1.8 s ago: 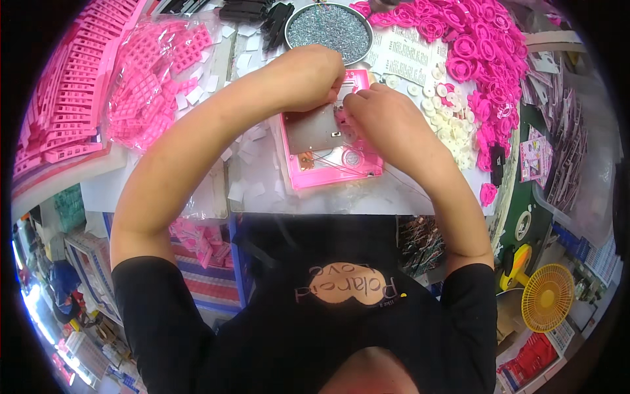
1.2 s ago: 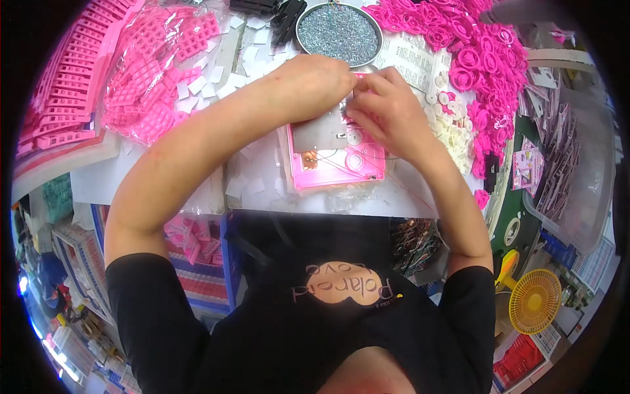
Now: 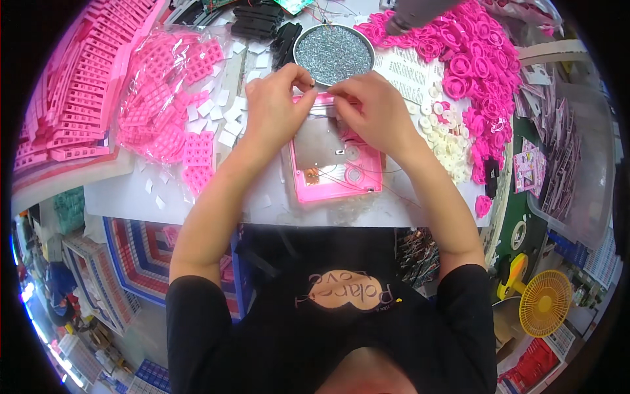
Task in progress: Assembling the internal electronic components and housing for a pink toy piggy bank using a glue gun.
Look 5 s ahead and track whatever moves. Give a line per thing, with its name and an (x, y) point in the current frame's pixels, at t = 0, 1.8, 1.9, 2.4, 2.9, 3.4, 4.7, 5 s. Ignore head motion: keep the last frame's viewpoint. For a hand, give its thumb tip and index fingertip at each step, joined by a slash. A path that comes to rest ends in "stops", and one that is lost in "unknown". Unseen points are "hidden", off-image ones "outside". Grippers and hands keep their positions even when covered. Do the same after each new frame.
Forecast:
gray and black plastic mechanism: hidden (337, 43) (343, 70) (317, 145) (323, 147) (334, 133) (316, 146) (312, 146)
small black switch with wires: (311, 83) (296, 100) (293, 100) (314, 115) (309, 115) (315, 119) hidden hidden
left hand: (315, 93)/(308, 86) (291, 113)/(290, 108) (288, 112)/(287, 107) (308, 122)/(307, 115) (299, 122)/(300, 116) (302, 123)/(304, 115) (314, 130)/(309, 129) (316, 128)/(310, 127)
right hand: (340, 100)/(336, 94) (344, 50)/(355, 29) (353, 76)/(359, 55) (330, 152)/(328, 107) (345, 150)/(333, 121) (356, 141)/(359, 103) (346, 154)/(333, 136) (343, 157)/(337, 138)

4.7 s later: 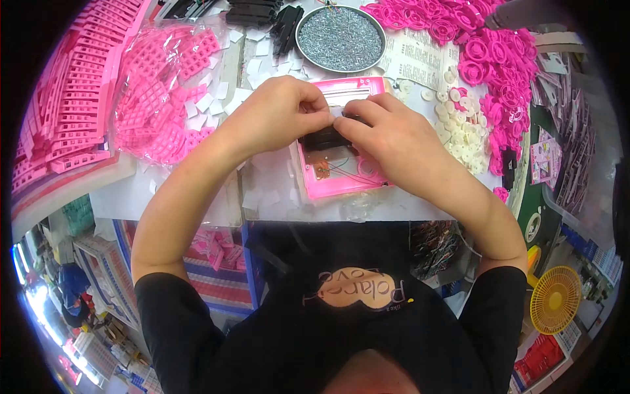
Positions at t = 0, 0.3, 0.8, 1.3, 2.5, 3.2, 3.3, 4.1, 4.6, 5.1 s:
gray and black plastic mechanism: (327, 137) (323, 138) (343, 126) (343, 126) (332, 135) (333, 134) (331, 134) (337, 138) (346, 126) (346, 126)
gray electric screwdriver: (527, 13) (527, 13) (527, 13) (498, 11) (553, 41) (553, 41) (553, 41) (553, 41) (536, 36) (515, 41)
left hand: (324, 121)/(319, 119) (326, 118)/(320, 117) (333, 76)/(326, 75) (351, 37)/(338, 33) (327, 120)/(323, 114) (330, 118)/(323, 113) (332, 117)/(322, 114) (335, 115)/(327, 108) (344, 37)/(337, 32) (353, 60)/(338, 60)
right hand: (359, 146)/(344, 126) (356, 150)/(349, 129) (484, 82)/(504, 53) outside (351, 138)/(350, 122) (358, 140)/(355, 128) (361, 142)/(357, 130) (370, 153)/(358, 132) unknown

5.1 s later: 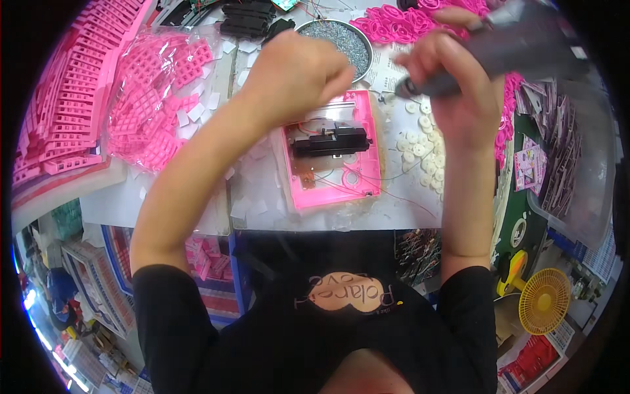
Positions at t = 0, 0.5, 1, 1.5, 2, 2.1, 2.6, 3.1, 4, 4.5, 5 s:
gray and black plastic mechanism: (330, 142) (330, 142) (326, 143) (315, 144) (308, 149) (315, 145) (317, 111) (318, 105) (329, 103) stops
gray electric screwdriver: (497, 54) (514, 183) (498, 153) (471, 152) (460, 176) (474, 149) (498, 7) (494, 15) (484, 34) (525, 106) (521, 112)
left hand: (340, 75)/(326, 75) (334, 162)/(334, 157) (318, 163)/(312, 132) (321, 166)/(316, 136) (322, 163)/(316, 143) (322, 164)/(317, 143) (314, 150)/(291, 107) (319, 154)/(311, 110) (328, 49)/(320, 50) (350, 141)/(349, 136) (349, 128)/(348, 117)
right hand: (451, 47)/(439, 6) (445, 197)/(458, 124) (388, 143)/(401, 93) (338, 144)/(354, 106) (323, 156)/(331, 137) (343, 159)/(337, 107) (353, 109)/(346, 97) (348, 118)/(347, 101) (460, 18)/outside (452, 113)/(445, 7) (405, 97)/(425, 36)

